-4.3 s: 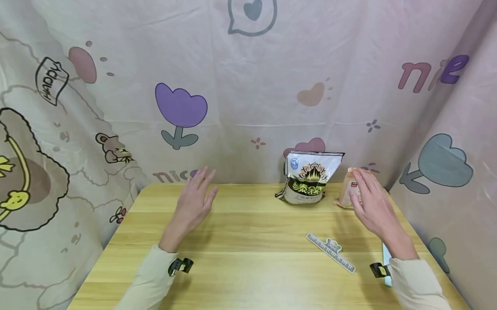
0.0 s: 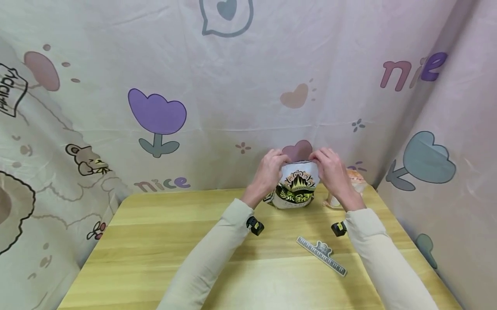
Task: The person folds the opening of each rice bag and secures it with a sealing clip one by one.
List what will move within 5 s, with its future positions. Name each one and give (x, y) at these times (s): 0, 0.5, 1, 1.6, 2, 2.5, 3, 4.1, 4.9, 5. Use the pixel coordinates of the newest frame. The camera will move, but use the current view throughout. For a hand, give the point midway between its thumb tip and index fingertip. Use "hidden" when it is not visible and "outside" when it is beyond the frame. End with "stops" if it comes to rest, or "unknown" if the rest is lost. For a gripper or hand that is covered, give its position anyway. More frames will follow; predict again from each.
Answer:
white rice bag with black and gold label: (296, 184) (288, 191) (274, 201) (259, 212) (253, 220) (248, 231) (246, 236) (245, 233) (240, 237) (239, 237)
left hand: (280, 165) (270, 172) (258, 180) (238, 194) (231, 202) (226, 210) (224, 215) (216, 213) (212, 222) (212, 222)
right hand: (309, 160) (302, 166) (288, 175) (274, 187) (269, 195) (264, 204) (262, 209) (262, 208) (217, 216) (215, 216)

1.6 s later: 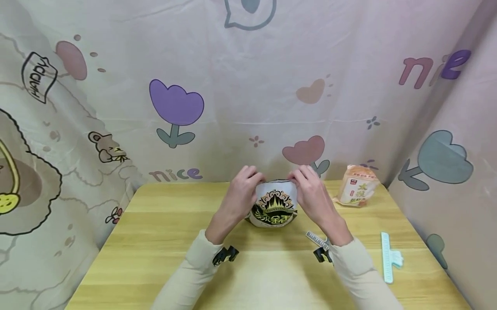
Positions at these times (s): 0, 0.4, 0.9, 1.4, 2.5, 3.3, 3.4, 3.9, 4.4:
white rice bag with black and gold label: (273, 204) (267, 211) (263, 221) (261, 225) (260, 223) stops
left hand: (252, 186) (247, 193) (242, 201) (240, 205) (232, 203) (227, 212) (227, 211) (229, 210) (232, 210)
right hand: (288, 181) (283, 188) (278, 197) (277, 201) (277, 200) (234, 206) (231, 206) (239, 205) (249, 200)

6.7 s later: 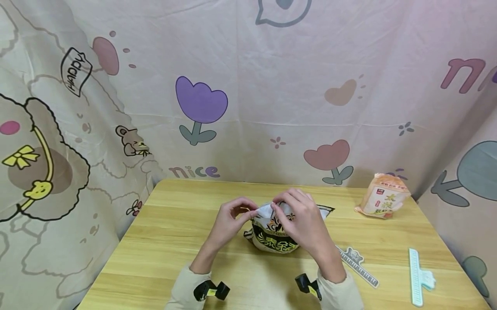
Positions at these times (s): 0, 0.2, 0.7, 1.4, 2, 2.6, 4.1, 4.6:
right hand: (268, 207) (269, 206) (272, 205) (276, 203) stops

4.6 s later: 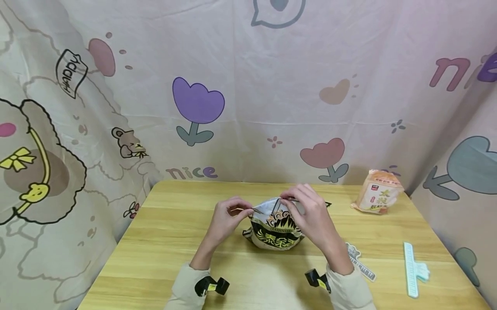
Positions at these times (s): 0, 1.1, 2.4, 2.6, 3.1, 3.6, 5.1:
right hand: (277, 202) (301, 201) (331, 197) (331, 199) (329, 203) (328, 207) (341, 233)

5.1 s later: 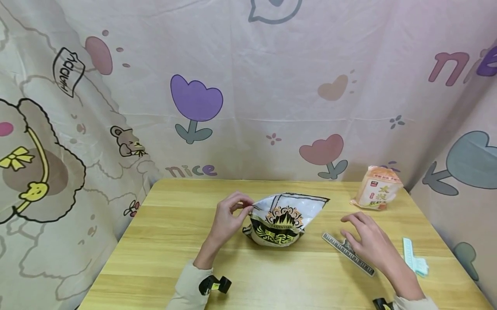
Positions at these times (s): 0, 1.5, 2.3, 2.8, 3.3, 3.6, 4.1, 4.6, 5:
grey sealing clip: (347, 251) (347, 251) (346, 248) (347, 250) (349, 248) (350, 245) (349, 237) (351, 228) (354, 215)
right hand: (340, 229) (345, 242) (343, 247) (345, 246) (347, 243) (349, 239) (349, 234) (352, 224) (355, 212)

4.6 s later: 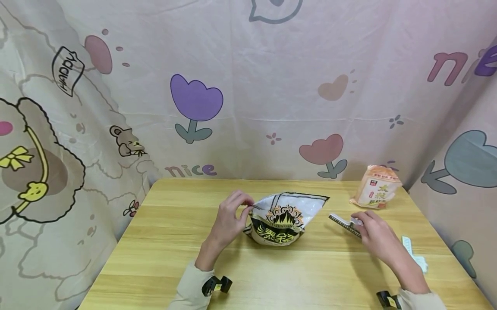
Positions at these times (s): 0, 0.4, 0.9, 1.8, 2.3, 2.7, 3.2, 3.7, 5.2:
grey sealing clip: (352, 226) (354, 213) (352, 206) (347, 199) (350, 197) (351, 194) (351, 192) (350, 190) (345, 187)
right hand: (352, 223) (355, 211) (353, 203) (350, 197) (354, 195) (355, 193) (356, 192) (356, 189) (352, 184)

